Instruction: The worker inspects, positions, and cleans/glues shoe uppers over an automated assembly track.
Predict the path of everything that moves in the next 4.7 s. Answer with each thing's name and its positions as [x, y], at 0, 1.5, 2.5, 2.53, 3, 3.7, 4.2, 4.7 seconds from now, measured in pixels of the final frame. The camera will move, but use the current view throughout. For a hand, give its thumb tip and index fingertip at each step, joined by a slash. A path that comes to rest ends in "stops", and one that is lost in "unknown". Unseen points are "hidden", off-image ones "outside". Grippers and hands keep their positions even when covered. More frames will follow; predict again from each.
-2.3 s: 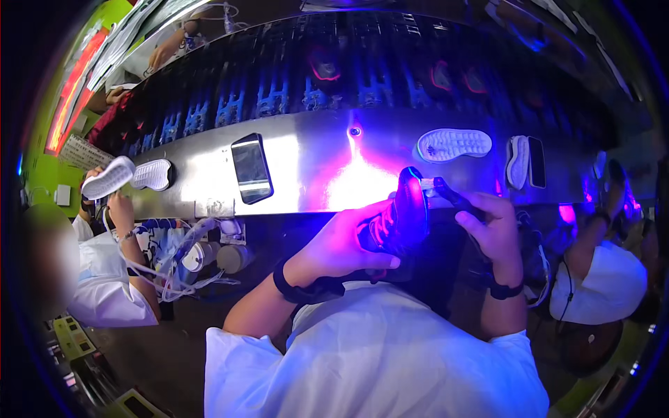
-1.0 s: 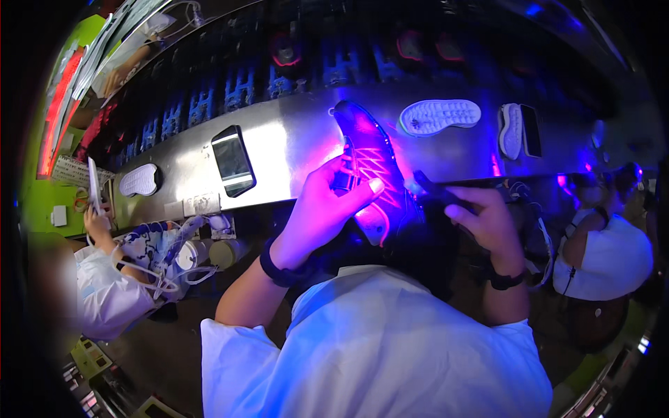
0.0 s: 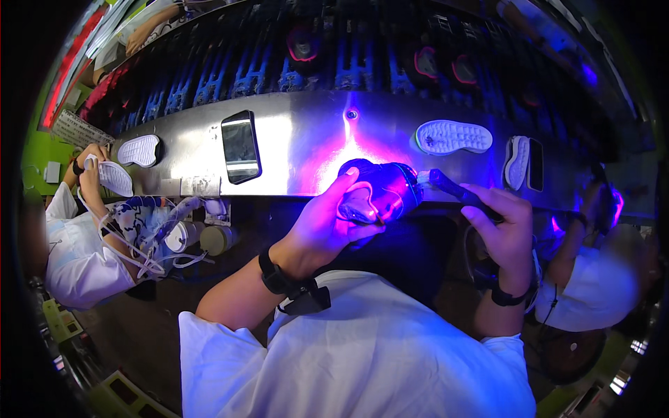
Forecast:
black shoe upper with red laces: [378, 192] [378, 195] [401, 219] [402, 219] [402, 216] [388, 196] [390, 202] [411, 187]
black-handled brush: [454, 189] [472, 162] stops
left hand: [352, 173]/[368, 183] [339, 178]/[385, 179] [367, 213]/[396, 203] [364, 212]/[396, 202] [360, 209]/[394, 199] [362, 194]/[372, 185] [367, 193]/[383, 180] [413, 225]/[402, 167]
right hand: [464, 211]/[467, 184] [478, 180]/[490, 169] [454, 277]/[465, 284] [455, 277]/[466, 284] [456, 271]/[465, 274] [443, 257]/[454, 257] [516, 229]/[496, 197] [486, 208]/[466, 196]

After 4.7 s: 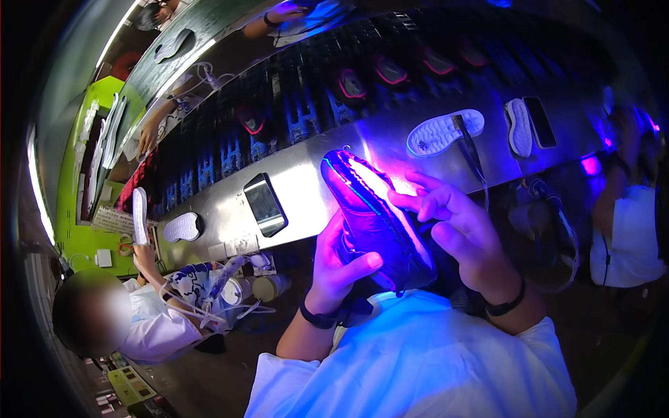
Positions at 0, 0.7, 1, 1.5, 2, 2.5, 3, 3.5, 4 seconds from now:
black shoe upper with red laces: [376, 222] [250, 222] [217, 233] [271, 175] [282, 106] [261, 118] stops
black shoe upper with red laces: [391, 70] [391, 70] [391, 70] [391, 70] [391, 70] [391, 70] [391, 70] [353, 107] [371, 224]
black-handled brush: [467, 144] [470, 137] [468, 124] [468, 137] [472, 146] [471, 145] [475, 151] [491, 167] [427, 173]
left hand: [380, 260]/[367, 202] [276, 225]/[258, 213] [248, 234]/[222, 228] [298, 186]/[275, 163] [289, 89]/[282, 94] [340, 85]/[331, 91] [333, 68]/[326, 60] [363, 117]/[357, 107] [375, 238]/[375, 218]
right hand: [434, 234]/[420, 221] [472, 154]/[476, 133] [470, 141]/[470, 127] [469, 152]/[472, 139] [472, 162]/[473, 150] [471, 163]/[472, 150] [474, 172]/[473, 157] [489, 182]/[491, 164] [445, 194]/[433, 162]

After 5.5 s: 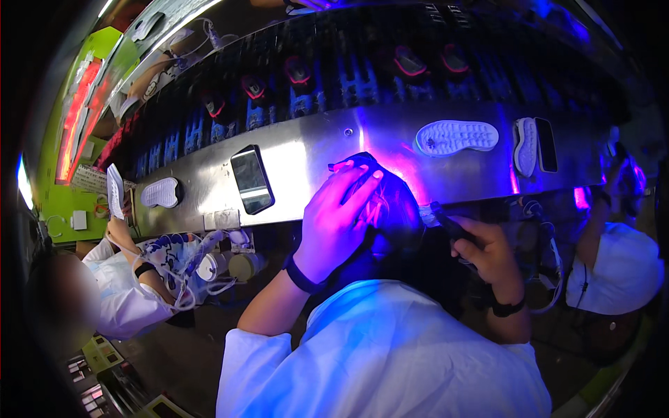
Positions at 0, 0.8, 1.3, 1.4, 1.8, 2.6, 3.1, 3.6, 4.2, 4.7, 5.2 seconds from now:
black shoe upper with red laces: [385, 207] [371, 216] [394, 205] [394, 206] [387, 216] [394, 192] [385, 174] [378, 205] [389, 195] [383, 201] [377, 139]
black-handled brush: [450, 225] [438, 214] [455, 196] [461, 185] [448, 198] [443, 201] [462, 219] [447, 195] [458, 196] [450, 167] [432, 187]
left hand: [368, 208]/[379, 174] [355, 228]/[360, 194] [386, 251]/[400, 204] [389, 251]/[401, 203] [390, 259]/[401, 213] [391, 204]/[394, 189] [390, 176]/[388, 166] [355, 183]/[379, 190] [371, 201]/[407, 221] [372, 201]/[398, 177] [373, 133]/[375, 117]
right hand: [454, 245]/[446, 218] [454, 236]/[446, 207] [457, 215]/[453, 191] [461, 206]/[458, 182] [455, 218]/[450, 190] [451, 220]/[448, 191] [463, 237]/[459, 211] [467, 214]/[455, 183] [460, 212]/[456, 184] [452, 197]/[453, 170] [440, 203]/[442, 179]

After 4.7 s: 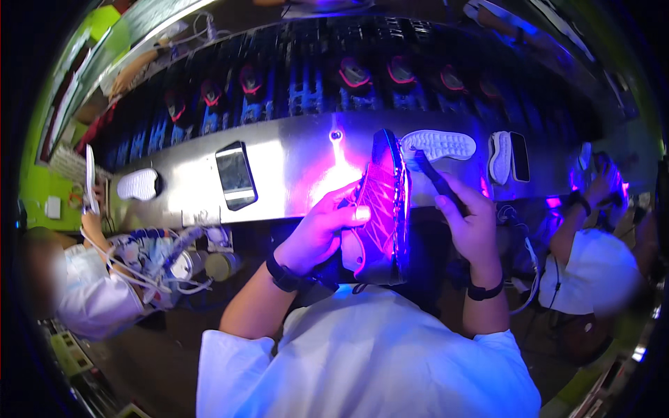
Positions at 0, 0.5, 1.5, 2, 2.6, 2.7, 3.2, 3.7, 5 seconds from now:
black shoe upper with red laces: [380, 209] [368, 152] hidden hidden [286, 74] stops
black shoe upper with red laces: [401, 70] [401, 70] [401, 70] [382, 78] [399, 213] [389, 224] [378, 215] [400, 199] [392, 207]
black-handled brush: [435, 178] [416, 195] [450, 186] [486, 197] [443, 194] [426, 197] [429, 233] [435, 205] [433, 222]
left hand: [365, 207]/[387, 185] [365, 140]/[367, 123] [340, 74]/[333, 66] [373, 65]/[370, 60] [371, 218]/[379, 191] [366, 227]/[378, 210] [359, 224]/[382, 220] [379, 214]/[395, 202] [354, 214]/[379, 183]
right hand: [436, 206]/[437, 180] [422, 210]/[425, 188] [449, 203]/[452, 184] [481, 219]/[478, 204] [445, 210]/[447, 189] [434, 210]/[435, 187] [432, 244]/[431, 220] [439, 223]/[436, 204] [436, 239]/[431, 219]

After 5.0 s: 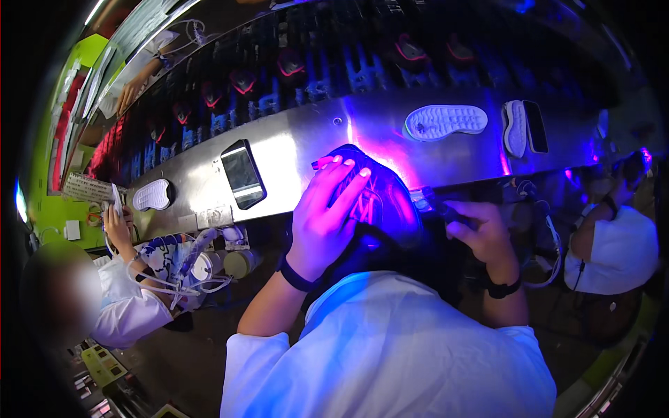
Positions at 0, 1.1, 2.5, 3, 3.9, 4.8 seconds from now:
black shoe upper with red laces: [378, 201] [365, 196] [377, 202] [375, 203] [372, 185] [377, 174]
black-handled brush: [441, 208] [442, 186] [437, 182] [433, 178] [443, 215] [461, 186]
left hand: [349, 209]/[368, 171] [344, 219]/[341, 174] [374, 251]/[371, 187] [379, 248]/[380, 194] [375, 200]/[373, 183] [372, 161]/[376, 159]
right hand: [446, 228]/[439, 205] [449, 217]/[446, 183] [442, 212]/[439, 186] [443, 203]/[437, 177] [448, 229]/[442, 204] [470, 204]/[468, 177]

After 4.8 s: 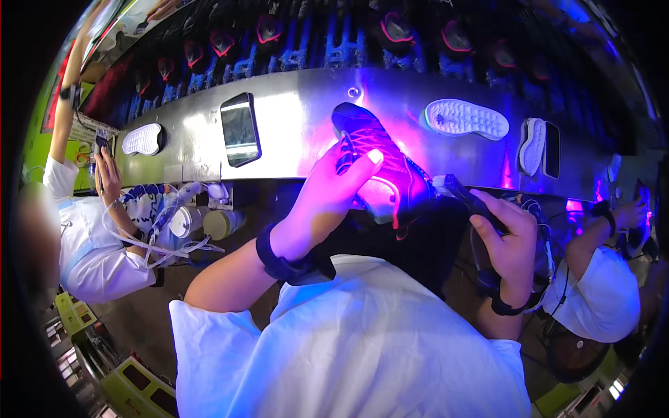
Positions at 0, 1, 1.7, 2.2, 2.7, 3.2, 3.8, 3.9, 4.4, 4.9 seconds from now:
black shoe upper with red laces: [378, 165] [355, 182] [389, 187] [319, 42] [303, 28] stops
black shoe upper with red laces: [457, 38] [457, 38] [457, 38] [457, 38] [457, 38] [472, 34] [420, 209] [416, 206] [424, 180] [435, 152]
black-handled brush: [466, 199] [432, 171] [455, 174] [477, 165] [492, 169] [495, 180] [451, 159] [445, 166] [455, 190] [454, 194]
left hand: [377, 152]/[381, 147] [327, 166]/[361, 182] [368, 167]/[406, 168] [331, 31]/[314, 40] [390, 15]/[379, 10] [417, 48]/[413, 55] [381, 211]/[409, 211] [379, 211]/[408, 209] [389, 200]/[416, 201] [388, 175]/[409, 158]
right hand: [472, 220]/[477, 191] [451, 200]/[448, 165] [453, 188]/[457, 164] [470, 192]/[473, 175] [484, 191]/[488, 179] [489, 196]/[493, 185] [457, 184]/[460, 155] [451, 190]/[453, 160] [455, 209]/[453, 184] [456, 214]/[453, 191]

